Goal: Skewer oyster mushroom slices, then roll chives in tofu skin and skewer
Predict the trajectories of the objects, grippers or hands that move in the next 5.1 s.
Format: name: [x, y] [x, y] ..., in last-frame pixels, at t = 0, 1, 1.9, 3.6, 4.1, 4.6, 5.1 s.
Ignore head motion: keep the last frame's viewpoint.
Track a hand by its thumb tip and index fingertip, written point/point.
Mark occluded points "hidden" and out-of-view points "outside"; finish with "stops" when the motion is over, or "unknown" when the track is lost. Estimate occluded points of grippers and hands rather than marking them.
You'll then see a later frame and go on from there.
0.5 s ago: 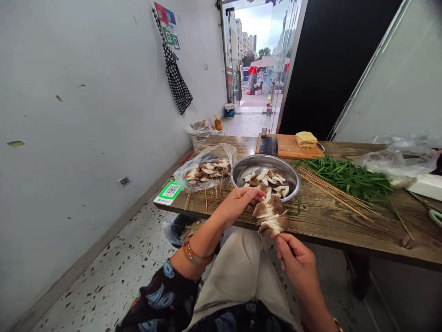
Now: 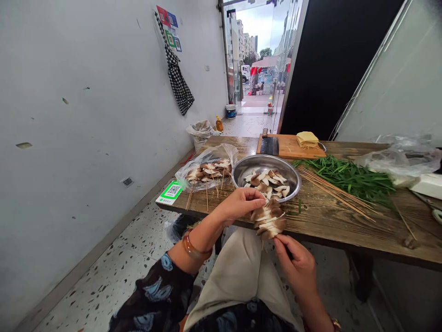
bamboo skewer full of mushroom slices: [269, 220] [268, 221] [267, 217] [248, 214] [229, 177] [193, 171] [194, 172]
small oyster mushroom slice: [266, 203] [265, 205] [264, 201] [242, 200] hidden hidden hidden
left hand: [271, 202]/[266, 206] [265, 209]/[262, 209] [261, 198]/[266, 201] [245, 198]/[247, 202] [191, 166]/[189, 161] [183, 157]/[186, 158] [186, 156]/[187, 158]

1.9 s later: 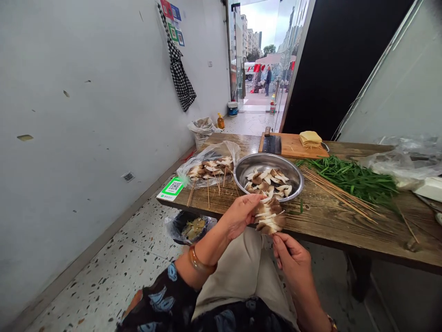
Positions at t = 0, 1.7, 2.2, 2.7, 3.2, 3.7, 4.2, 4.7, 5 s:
bamboo skewer full of mushroom slices: [269, 216] [250, 212] [231, 174] [195, 167] [195, 169] [195, 168] hidden hidden hidden
small oyster mushroom slice: [267, 199] [245, 197] hidden hidden hidden hidden hidden hidden hidden
left hand: [264, 197]/[269, 199] [248, 196]/[249, 200] [193, 162]/[190, 157] [184, 153]/[188, 154] [187, 152]/[189, 154] [188, 152]/[190, 155] [193, 169]/[196, 163] [203, 163]/[206, 157] [225, 169]/[230, 170]

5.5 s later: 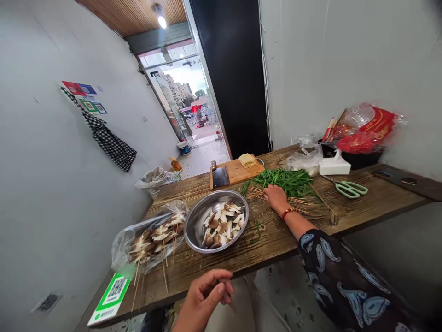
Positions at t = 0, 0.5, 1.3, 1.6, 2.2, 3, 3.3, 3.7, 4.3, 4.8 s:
thin bamboo skewer: hidden [268, 185] [240, 236] [241, 239] [243, 239] [243, 254] [243, 255] [240, 267] [241, 268] [243, 277]
long white oyster mushroom slice: hidden hidden hidden [225, 213] [221, 210] [218, 223] [217, 226] [216, 234] [221, 243] [228, 257]
left hand: [225, 283]/[234, 278] [201, 256]/[208, 254] [220, 221]/[220, 218] [222, 219]/[226, 218] [223, 214]/[225, 212] [220, 230]/[223, 217] [216, 236]/[217, 223] [213, 241]/[216, 233] [215, 253]/[218, 247] [225, 266]/[227, 251]
right hand: [262, 195]/[263, 190] [262, 182]/[261, 181] [229, 219]/[225, 217] [230, 220]/[226, 217] [231, 218]/[229, 215] [238, 250]/[232, 242] [240, 255]/[233, 243] [237, 265]/[229, 251] [242, 273]/[233, 260] [237, 267]/[234, 266]

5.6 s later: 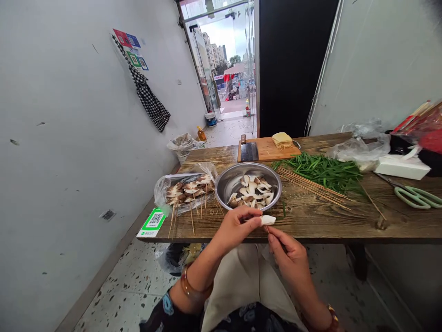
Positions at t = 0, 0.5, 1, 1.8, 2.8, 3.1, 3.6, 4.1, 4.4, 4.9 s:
thin bamboo skewer: [274, 242] [283, 234] [280, 237] [274, 239] [277, 235] [280, 236] [288, 223] [288, 222] [287, 225] [277, 235]
long white oyster mushroom slice: [266, 220] [275, 216] [271, 220] [265, 222] [272, 218] [276, 221] [284, 210] [284, 211] [282, 212] [270, 222]
brown-capped oyster mushroom slice: hidden hidden [254, 192] [251, 202] [274, 209] [279, 212] [288, 203] [286, 203] [285, 205] [271, 214]
brown and white oyster mushroom slice: hidden hidden hidden hidden hidden hidden hidden [250, 180] [252, 181] [258, 186]
left hand: [260, 216]/[263, 213] [251, 197]/[252, 195] [260, 192]/[258, 195] [259, 203]/[253, 203] [271, 214]/[270, 216] [276, 216]/[275, 220] [253, 184]/[251, 185] [247, 187]/[250, 183] [251, 186]/[251, 177] [258, 197]/[256, 185]
right hand: [270, 236]/[264, 227] [282, 231]/[274, 223] [278, 234]/[270, 226] [272, 237]/[265, 229] [274, 231]/[268, 228] [276, 228]/[270, 226] [287, 216]/[281, 216] [287, 217]/[281, 218] [286, 220]/[278, 220] [274, 230]/[268, 230]

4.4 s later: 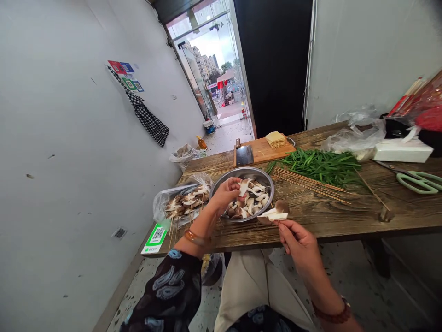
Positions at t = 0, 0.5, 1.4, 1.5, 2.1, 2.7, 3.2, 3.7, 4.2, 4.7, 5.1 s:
thin bamboo skewer: [282, 230] [271, 242] [262, 249] [262, 249] [264, 247] [263, 248] [261, 247] [259, 244] [282, 225] [283, 218] [281, 217]
long white oyster mushroom slice: [276, 217] [263, 228] [254, 238] [254, 238] [256, 236] [256, 237] [255, 234] [253, 228] [277, 212] [278, 206] [275, 206]
brown-capped oyster mushroom slice: [278, 208] [264, 220] [255, 229] [254, 229] [257, 227] [256, 228] [258, 225] [255, 219] [280, 204] [281, 199] [279, 198]
brown and white oyster mushroom slice: [244, 187] [247, 194] [231, 206] [231, 206] [235, 210] [241, 217] [243, 225] [242, 220] [267, 203] [269, 198] [266, 197]
left hand: [243, 193]/[243, 183] [247, 205]/[246, 192] [236, 209]/[230, 200] [236, 209]/[230, 201] [232, 210]/[233, 207] [239, 218]/[240, 218] [237, 216]/[246, 215] [246, 219]/[249, 219] [237, 193]/[241, 192] [236, 187]/[244, 184] [244, 185]/[245, 186]
right hand: [279, 225]/[273, 225] [267, 236]/[262, 237] [259, 247]/[254, 247] [258, 247]/[254, 247] [261, 245]/[256, 246] [260, 245]/[255, 246] [257, 242]/[254, 245] [258, 244]/[254, 237] [280, 223]/[276, 217] [282, 216]/[278, 211] [281, 215]/[275, 211]

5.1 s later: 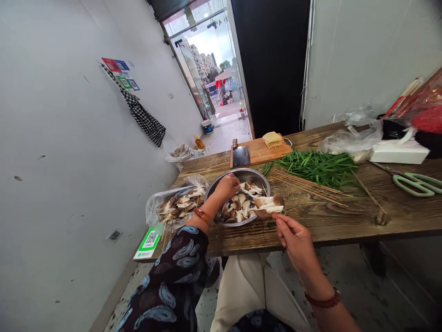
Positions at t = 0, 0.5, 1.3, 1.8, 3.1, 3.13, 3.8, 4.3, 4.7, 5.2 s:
thin bamboo skewer: [277, 221] [274, 226] [256, 247] [254, 252] [254, 251] [254, 251] [277, 221] [277, 219] [269, 228] [258, 246]
long white oyster mushroom slice: [271, 210] [268, 216] [250, 235] [248, 239] [248, 239] [248, 239] [273, 208] [272, 207] [264, 218] [251, 235]
brown-capped oyster mushroom slice: [275, 202] [272, 206] [252, 226] [250, 229] hidden hidden hidden hidden hidden hidden
brown and white oyster mushroom slice: [262, 201] [258, 207] [239, 226] [237, 231] hidden hidden hidden hidden hidden hidden
brown and white oyster mushroom slice: hidden [236, 187] [230, 207] [228, 213] [237, 222] [238, 222] [270, 195] [270, 194] [261, 203] [249, 217]
pale oyster mushroom slice: hidden hidden hidden hidden hidden hidden hidden [239, 200] [235, 199] [229, 206]
left hand: [240, 187]/[241, 188] [241, 188]/[239, 183] [229, 210]/[227, 206] [228, 218]/[225, 214] [234, 228]/[235, 228] [235, 228]/[236, 229] [233, 202]/[236, 201] [237, 202]/[236, 202] [235, 197]/[234, 192] [229, 205]/[227, 207]
right hand: [277, 220]/[271, 215] [275, 226]/[268, 221] [255, 248]/[250, 243] [253, 254]/[248, 247] [252, 255]/[248, 246] [252, 254]/[248, 247] [276, 220]/[274, 212] [276, 219]/[272, 212] [270, 232]/[264, 225] [258, 250]/[252, 241]

